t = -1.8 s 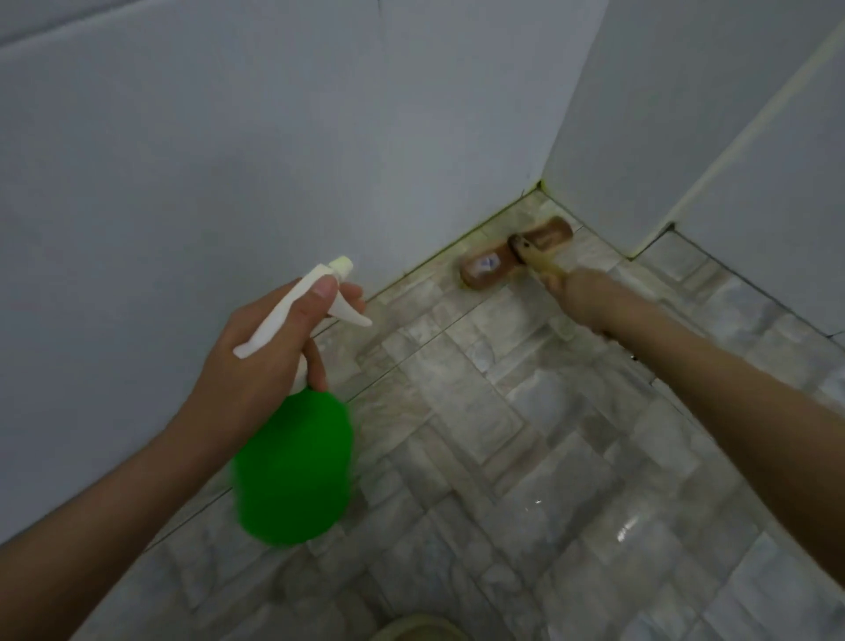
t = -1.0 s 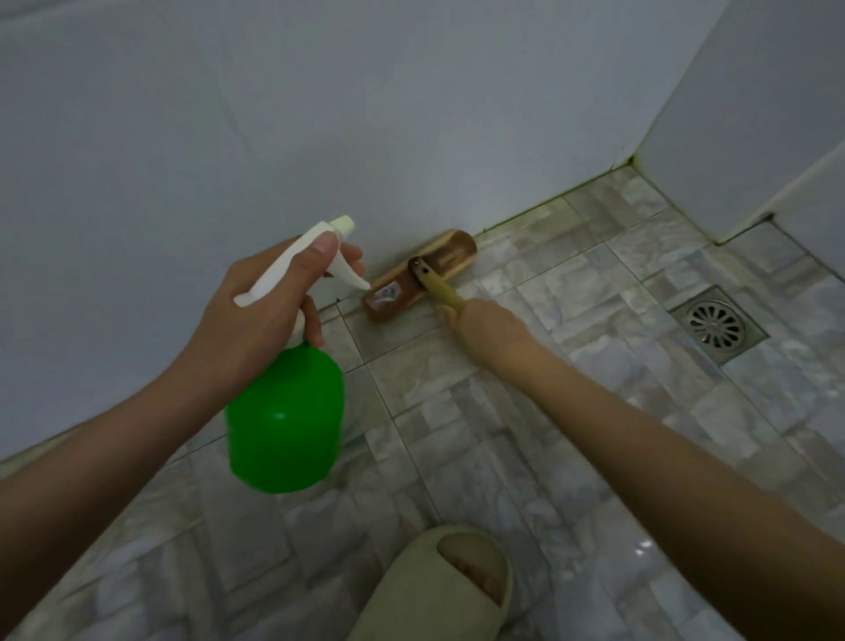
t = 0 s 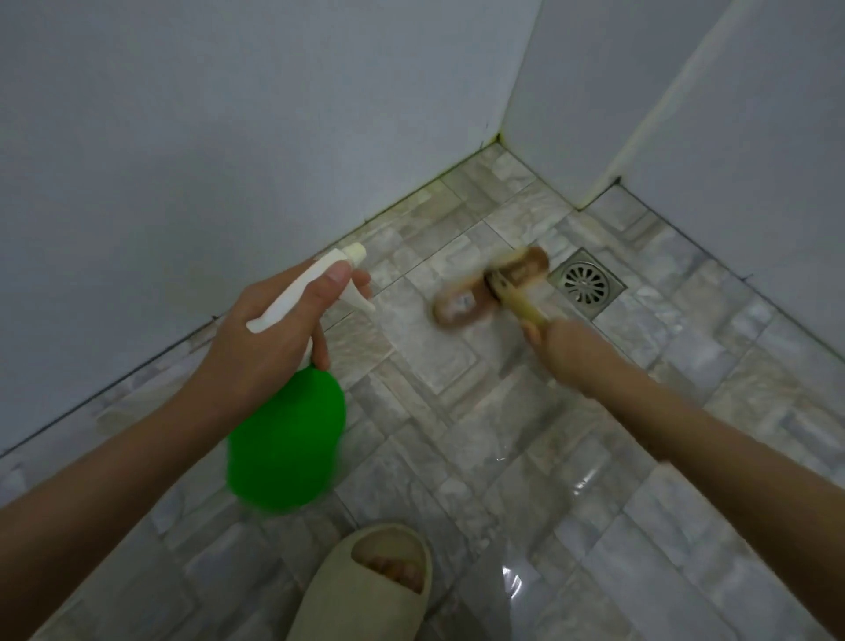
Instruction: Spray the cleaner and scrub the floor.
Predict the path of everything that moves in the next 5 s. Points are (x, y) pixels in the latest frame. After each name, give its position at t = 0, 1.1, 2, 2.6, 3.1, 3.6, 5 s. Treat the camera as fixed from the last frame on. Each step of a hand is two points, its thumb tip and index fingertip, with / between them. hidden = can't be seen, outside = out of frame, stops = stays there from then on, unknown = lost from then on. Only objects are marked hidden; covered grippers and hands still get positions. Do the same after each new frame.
green spray bottle: (291, 410) (455, 370) (459, 326) (448, 333) (440, 348) (461, 397) (411, 400)
wooden-handled scrub brush: (502, 288) (647, 255) (648, 272) (674, 230) (667, 252) (730, 360) (589, 333)
left hand: (336, 260)/(371, 271) (522, 251)/(540, 266) (509, 211)/(534, 236) (501, 212)/(520, 239) (500, 228)/(516, 255) (532, 275)/(550, 301) (474, 275)/(491, 295)
right hand: (524, 322)/(545, 350) (647, 277)/(651, 312) (634, 310)/(631, 339) (658, 264)/(646, 288) (661, 274)/(654, 309) (732, 394)/(749, 442) (588, 365)/(595, 400)

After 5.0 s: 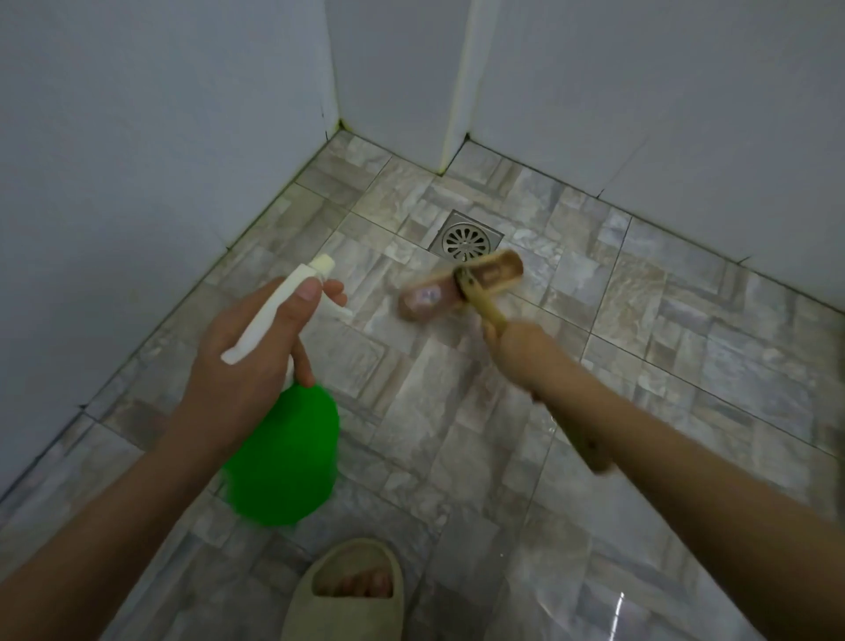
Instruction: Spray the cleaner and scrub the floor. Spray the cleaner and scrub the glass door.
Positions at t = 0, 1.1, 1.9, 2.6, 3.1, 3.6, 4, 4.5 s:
green spray bottle: (287, 426) (299, 435) (451, 391) hidden hidden hidden hidden hidden
wooden-handled scrub brush: (473, 289) (506, 215) (616, 290) hidden hidden hidden hidden hidden
left hand: (305, 280)/(342, 291) (327, 275)/(369, 288) (499, 245)/(517, 265) unknown
right hand: (481, 320)/(498, 349) (508, 236)/(521, 266) (624, 322)/(630, 363) unknown

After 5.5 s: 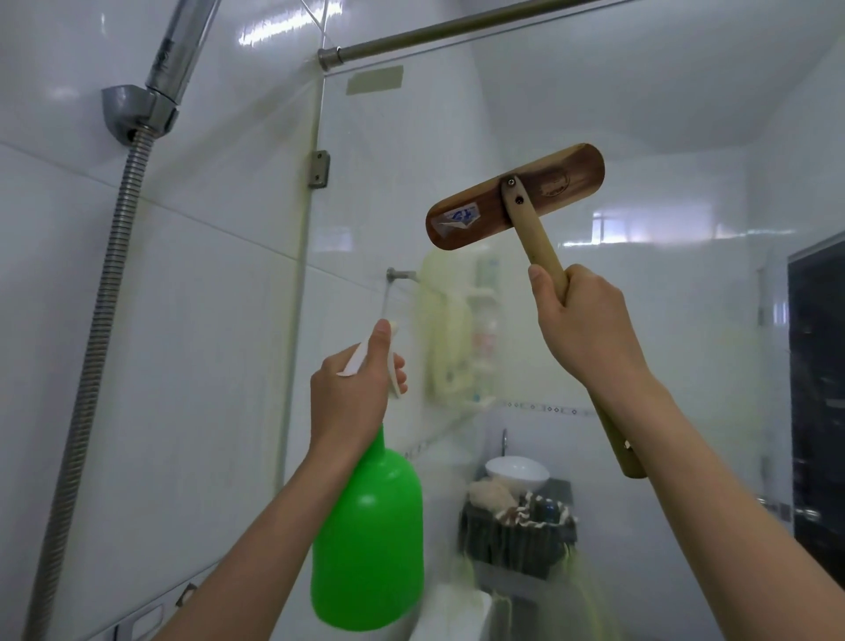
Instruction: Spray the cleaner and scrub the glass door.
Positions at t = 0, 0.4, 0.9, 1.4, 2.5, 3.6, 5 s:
green spray bottle: (371, 496) (370, 505) (378, 533) (447, 559) (332, 434) (274, 408) (303, 404)
wooden-handled scrub brush: (523, 214) (532, 216) (552, 231) (597, 245) (508, 325) (432, 208) (494, 194)
left hand: (380, 319)/(399, 369) (388, 323)/(401, 379) (410, 348)/(422, 402) (478, 366)/(493, 422) (341, 275)/(364, 306) (272, 248)/(303, 279) (313, 233)/(345, 267)
right hand: (537, 264)/(551, 303) (546, 264)/(559, 302) (566, 278)/(581, 317) (614, 292)/(632, 337) (515, 372)/(533, 402) (439, 241)/(458, 267) (502, 228)/(526, 262)

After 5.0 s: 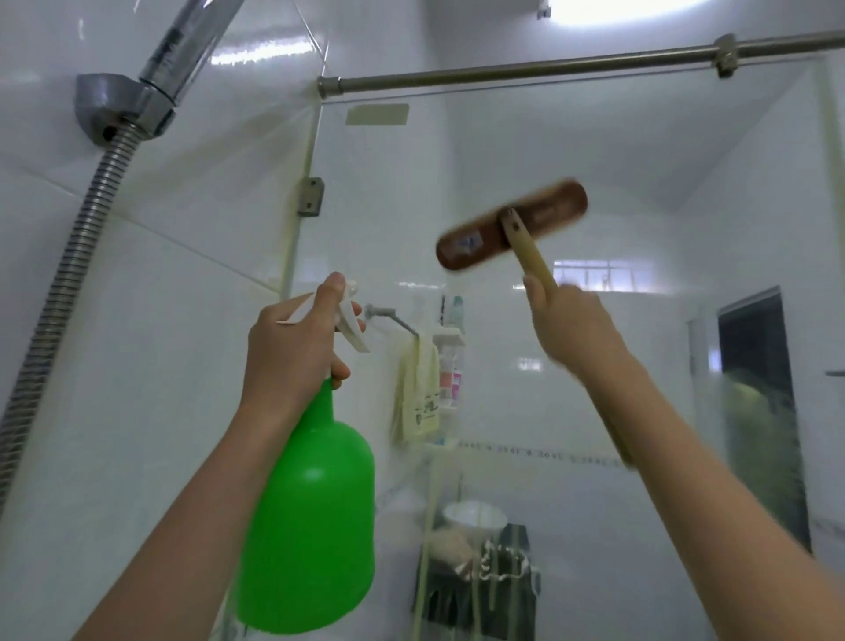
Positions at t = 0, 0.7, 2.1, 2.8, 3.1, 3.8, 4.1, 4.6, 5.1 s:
green spray bottle: (309, 478) (434, 507) outside outside outside outside outside outside outside
wooden-handled scrub brush: (520, 241) (672, 244) (740, 392) (795, 535) (834, 430) (669, 583) (547, 415) (465, 392) (422, 344)
left hand: (333, 269)/(366, 310) (459, 289)/(493, 327) (527, 416)/(569, 451) (572, 461)/(600, 494) (597, 490)/(626, 521) (468, 510)/(503, 536) (388, 499)/(417, 523) (291, 481)/(317, 510) (223, 443)/(257, 462)
right hand: (529, 276)/(549, 314) (680, 278)/(697, 329) (735, 442)/(732, 491) (801, 609)/outside (829, 475)/(820, 534) outside (553, 471)/(557, 512) (461, 442)/(464, 474) (414, 383)/(419, 427)

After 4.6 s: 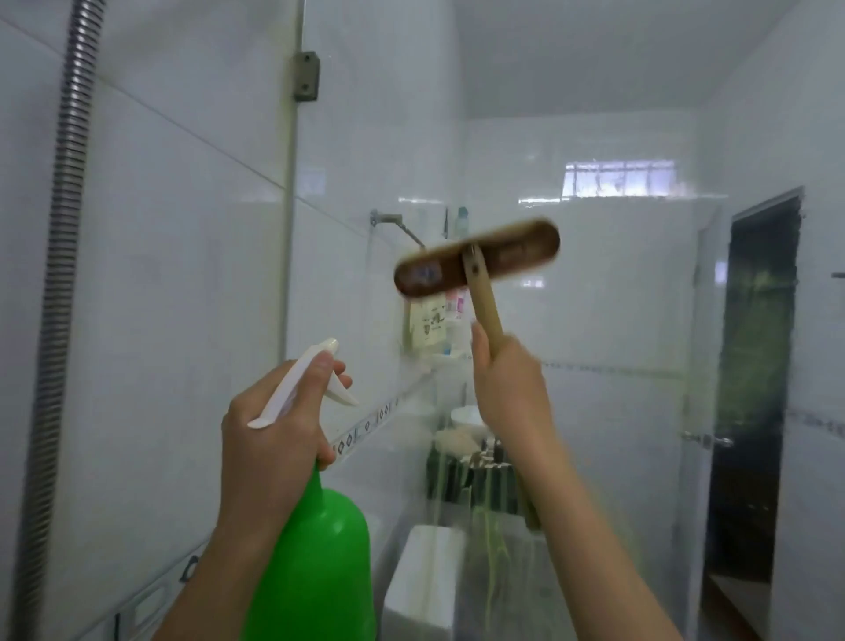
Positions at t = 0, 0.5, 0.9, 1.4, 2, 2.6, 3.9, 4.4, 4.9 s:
green spray bottle: (312, 526) (258, 500) (249, 487) (243, 519) (215, 610) outside outside outside outside
wooden-handled scrub brush: (478, 279) (435, 231) (392, 151) (406, 299) (410, 454) (387, 488) (584, 490) (600, 488) (597, 632)
left hand: (320, 352)/(346, 377) (252, 318)/(286, 335) (246, 326)/(279, 341) (244, 351)/(277, 367) (223, 419)/(259, 437) (197, 453)/(235, 463) (428, 578)/outside (486, 615)/outside (416, 606)/(435, 631)
right hand: (475, 325)/(476, 356) (428, 271)/(434, 315) (392, 187)/(395, 225) (404, 346)/(406, 384) (410, 508)/(408, 520) (393, 538)/(407, 572) (571, 542)/(573, 609) (594, 533)/(595, 596) outside

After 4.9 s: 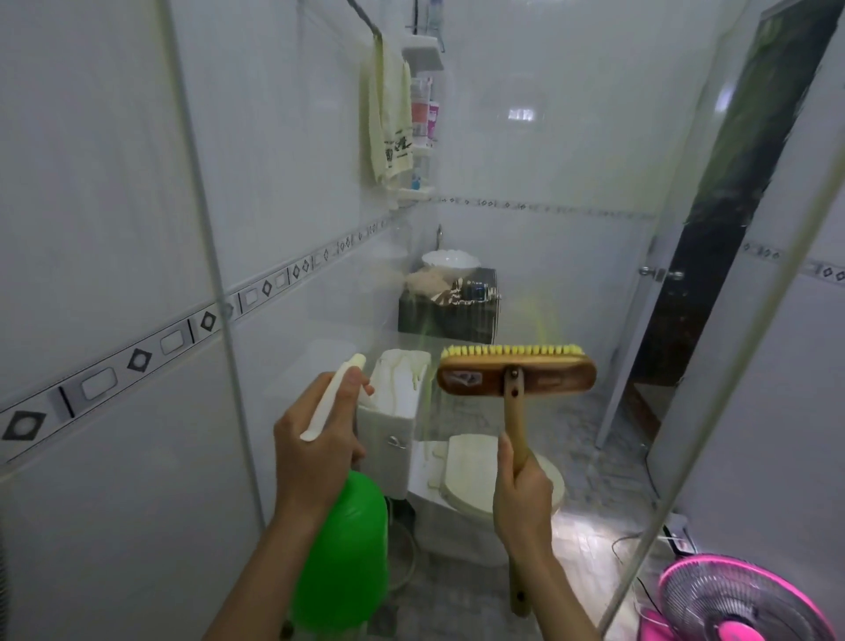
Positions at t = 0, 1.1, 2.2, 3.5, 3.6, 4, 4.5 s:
green spray bottle: (343, 518) (324, 534) (467, 484) (418, 482) (416, 478) (443, 476) (499, 469)
wooden-handled scrub brush: (515, 395) (482, 314) (693, 289) (596, 237) (578, 354) (656, 280) (704, 379)
left hand: (348, 372)/(369, 393) (324, 376)/(350, 391) (502, 348)/(507, 384) (437, 329)/(456, 352) (434, 327)/(452, 350) (465, 324)/(484, 357) (521, 326)/(541, 355)
right hand: (504, 436)/(494, 471) (473, 361)/(471, 394) (670, 336)/(662, 386) (577, 290)/(570, 333) (564, 393)/(562, 435) (631, 328)/(628, 376) (683, 410)/(680, 466)

